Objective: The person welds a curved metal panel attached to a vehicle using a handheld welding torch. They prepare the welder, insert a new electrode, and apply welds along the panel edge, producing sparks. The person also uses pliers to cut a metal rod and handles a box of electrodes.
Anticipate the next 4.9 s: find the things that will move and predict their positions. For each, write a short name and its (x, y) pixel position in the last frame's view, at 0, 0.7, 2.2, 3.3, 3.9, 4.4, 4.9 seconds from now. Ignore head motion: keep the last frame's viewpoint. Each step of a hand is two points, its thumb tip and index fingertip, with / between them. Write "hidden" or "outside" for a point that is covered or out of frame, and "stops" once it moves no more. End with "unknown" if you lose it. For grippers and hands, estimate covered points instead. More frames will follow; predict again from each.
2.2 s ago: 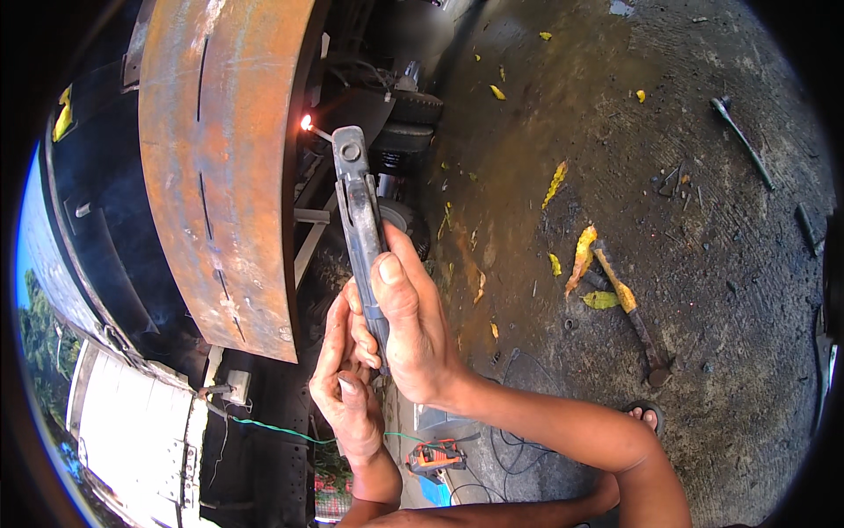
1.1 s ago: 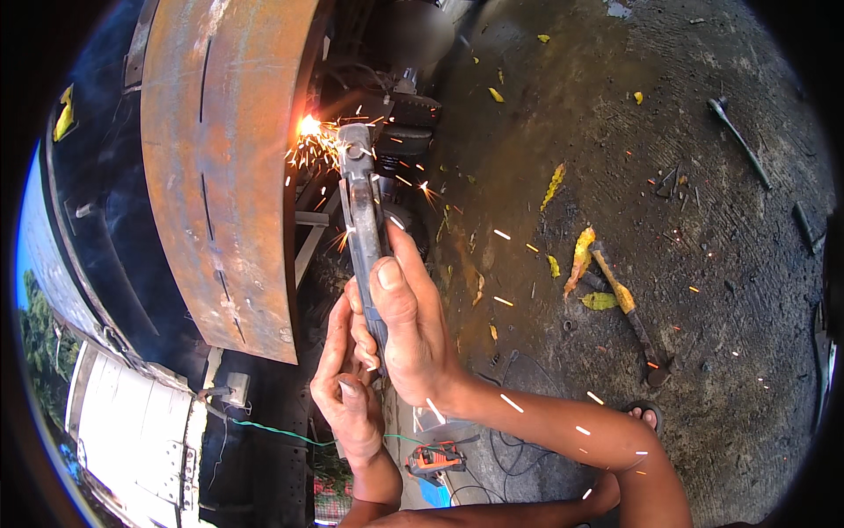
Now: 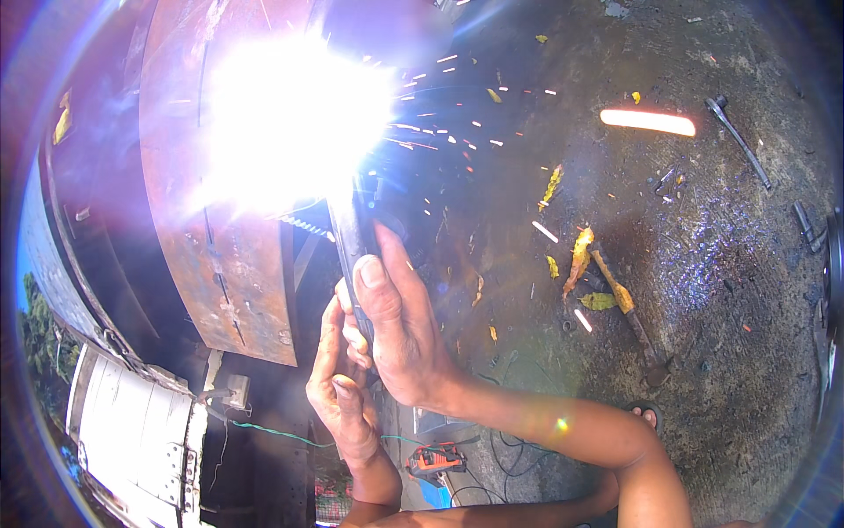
black electrode holder with cable: (351, 240) (380, 238) (343, 255) (352, 264) (335, 256) (357, 278) (559, 243)
short burnt electrode stub: hidden hidden hidden (318, 169) hidden hidden (542, 151)
left hand: (333, 382)/(333, 307) (356, 375)/(348, 302) (342, 390)/(327, 323) (346, 394)/(334, 324) (336, 395)/(320, 325) (319, 405)/(318, 330) (375, 384)/(390, 303)
right hand: (368, 264)/(353, 223) (395, 258)/(375, 233) (360, 289)/(344, 261) (369, 293)/(353, 257) (342, 296)/(334, 256) (402, 253)/(337, 258) (555, 251)/(538, 260)

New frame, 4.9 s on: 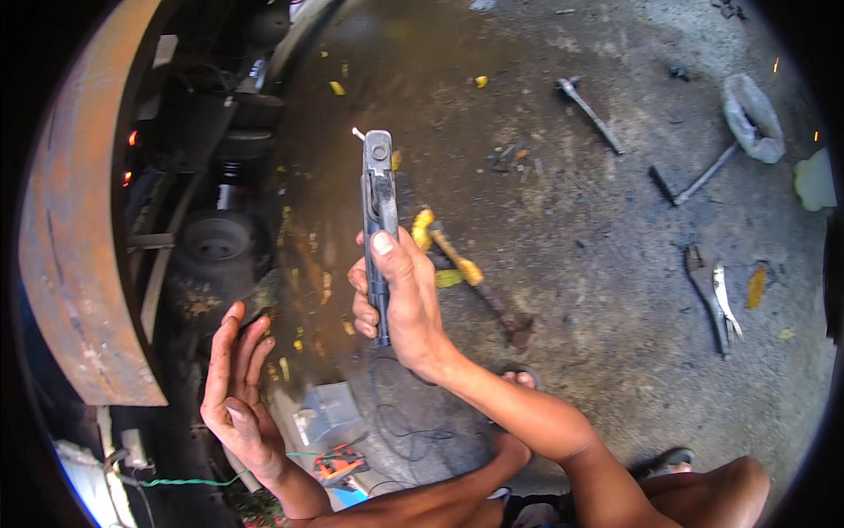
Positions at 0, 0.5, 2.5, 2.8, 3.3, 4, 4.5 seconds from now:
black electrode holder with cable: (380, 224) (604, 300) (372, 432) (379, 422) (380, 432) (382, 443) (389, 442)
pink and white electrode box: hidden hidden (382, 516) outside (359, 519) (373, 514) (373, 513)
left hand: (227, 400)/(226, 314) (229, 495)/(257, 366) (408, 524)/(403, 523) outside outside (386, 498)/(379, 495) (395, 473)/(393, 471)
right hand: (375, 232)/(363, 244) (626, 270)/(596, 288) (360, 431)/(366, 424) (368, 422)/(374, 414) (369, 431)/(375, 424) (375, 444)/(381, 437) (382, 446)/(392, 435)

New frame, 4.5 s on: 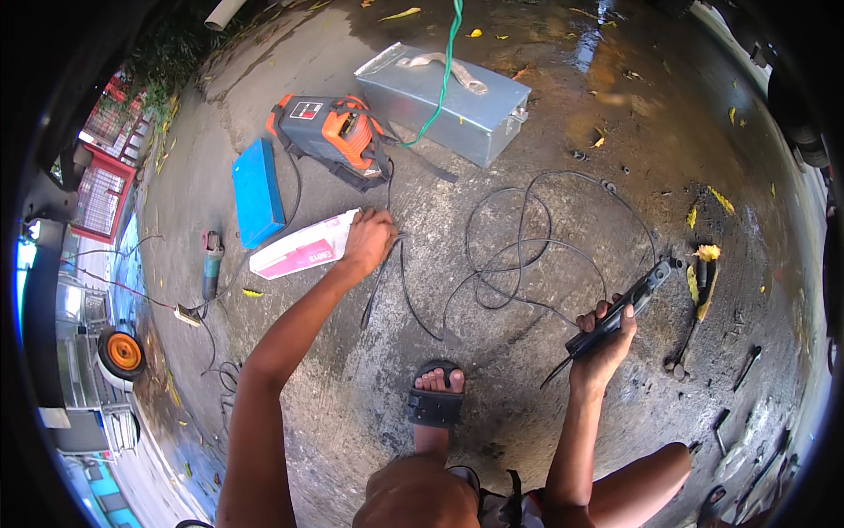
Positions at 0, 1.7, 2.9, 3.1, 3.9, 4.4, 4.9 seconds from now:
black electrode holder with cable: (622, 306) (651, 355) (578, 211) (587, 195) (593, 166) (583, 167) (575, 175)
long grey welding electrode: hidden (548, 206) (505, 111) (501, 111) (501, 110) (491, 110) (483, 109)
left hand: (388, 238)/(391, 234) (491, 214)/(495, 207) (474, 112)/(488, 104) (485, 110)/(490, 103) (492, 119)/(492, 104) (483, 121)/(482, 105) (479, 137)/(479, 117)
right hand: (631, 307)/(616, 297) (645, 323)/(632, 324) (570, 193)/(572, 201) (577, 169)/(584, 182) (579, 147)/(583, 156) (569, 145)/(574, 154) (564, 147)/(566, 164)

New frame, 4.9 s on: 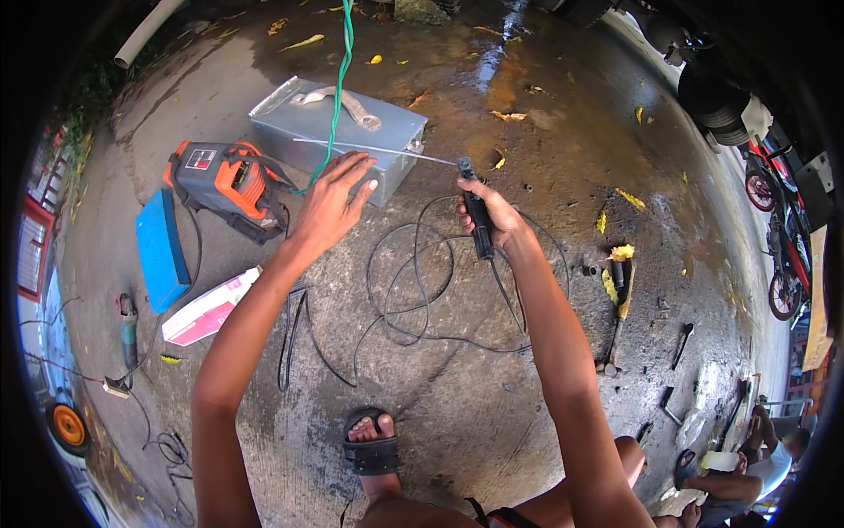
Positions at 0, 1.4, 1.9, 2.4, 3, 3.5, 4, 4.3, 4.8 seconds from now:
black electrode holder with cable: (475, 207) (598, 316) (562, 328) (591, 324) (551, 422) (532, 436) stops
long grey welding electrode: (376, 149) (418, 209) (377, 237) (450, 310) (542, 399) (476, 373) (431, 331) (403, 344) (355, 367)
metal locking pliers: (644, 433) (644, 433) (644, 433) (644, 433) (644, 433) (644, 433) (629, 452) (608, 443) (449, 463)
left hand: (371, 183)/(371, 161) (359, 224)/(364, 205) (331, 213)/(327, 199) (198, 286)/(192, 272) (505, 422)/(500, 417) (438, 415)/(435, 410) (415, 409)/(417, 405) (404, 412)/(409, 411) (385, 424)/(388, 425)
right hand: (461, 181)/(465, 197) (618, 309)/(595, 305) (569, 306)/(552, 310) (603, 301)/(586, 304) (557, 424)/(543, 425) (606, 437)/(620, 439) (622, 449)/(623, 453) (605, 452)/(593, 442) (457, 504)/(430, 477)

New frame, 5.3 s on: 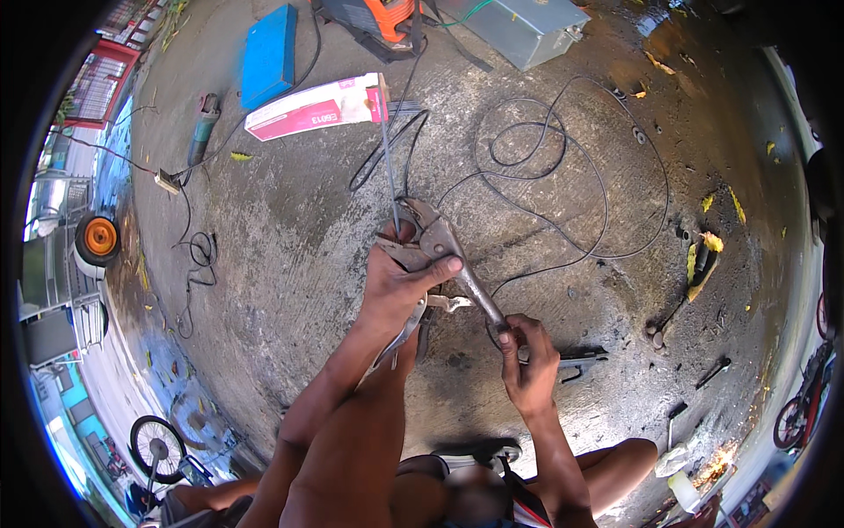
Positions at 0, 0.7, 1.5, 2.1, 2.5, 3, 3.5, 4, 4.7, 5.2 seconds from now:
long grey welding electrode: (389, 161) (372, 166) (402, 168) (398, 150) (402, 170) (407, 165) (453, 185) (514, 230) (479, 257) (469, 209)
metal locking pliers: (446, 261) (455, 281) (454, 284) (503, 333) (480, 328) (487, 331) (485, 334) (496, 320) (502, 304) (484, 265)
left hand: (460, 264)/(436, 234) (433, 258)/(424, 244) (470, 276)/(452, 248) (407, 181)/(433, 208) (417, 186)/(447, 202) (415, 179)/(442, 195) (450, 194)/(475, 217) (445, 277)/(446, 300) (442, 337)/(435, 307) (482, 339)/(472, 281)
right hand: (500, 336)/(515, 319) (524, 328)/(495, 357) (532, 331)/(515, 370) (478, 355)/(457, 318) (451, 357)/(443, 329) (463, 362)/(446, 330) (460, 355)/(447, 329) (471, 339)/(476, 308) (473, 321)/(486, 292) (433, 283)/(467, 253)

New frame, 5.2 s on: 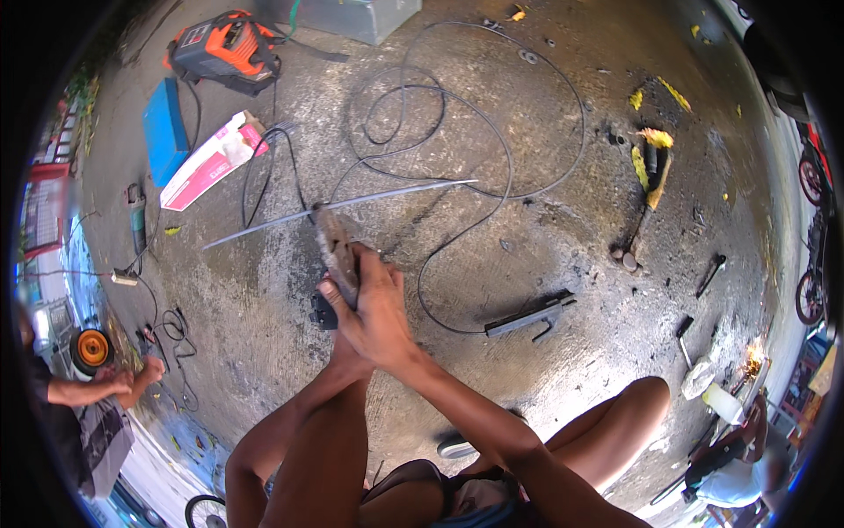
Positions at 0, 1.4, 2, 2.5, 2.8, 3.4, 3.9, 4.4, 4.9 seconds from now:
black electrode holder with cable: (530, 314) (583, 250) (516, 252) (507, 248) (503, 257) (476, 258) (482, 261) (475, 256) (487, 266)
long grey welding electrode: (336, 205) (269, 173) (285, 172) (279, 171) (276, 175) (323, 189) (330, 193) (336, 182) (349, 175)
metal locking pliers: (339, 259) (274, 257) (287, 259) (279, 258) (278, 260) (303, 265) (328, 264) (332, 261) (343, 253)
left hand: (404, 327)/(380, 271) (343, 336)/(318, 283) (349, 346)/(328, 284) (346, 346)/(325, 285) (345, 349)/(321, 286) (347, 359)/(338, 308) (357, 353)/(350, 307) (353, 351)/(348, 300) (356, 351)/(358, 290)
right hand: (326, 290)/(353, 248) (608, 263)/(590, 224) (512, 285)/(514, 232) (464, 310)/(498, 235) (460, 318)/(476, 249) (445, 324)/(451, 272) (451, 326)/(455, 279) (446, 314)/(455, 269) (462, 320)/(471, 280)

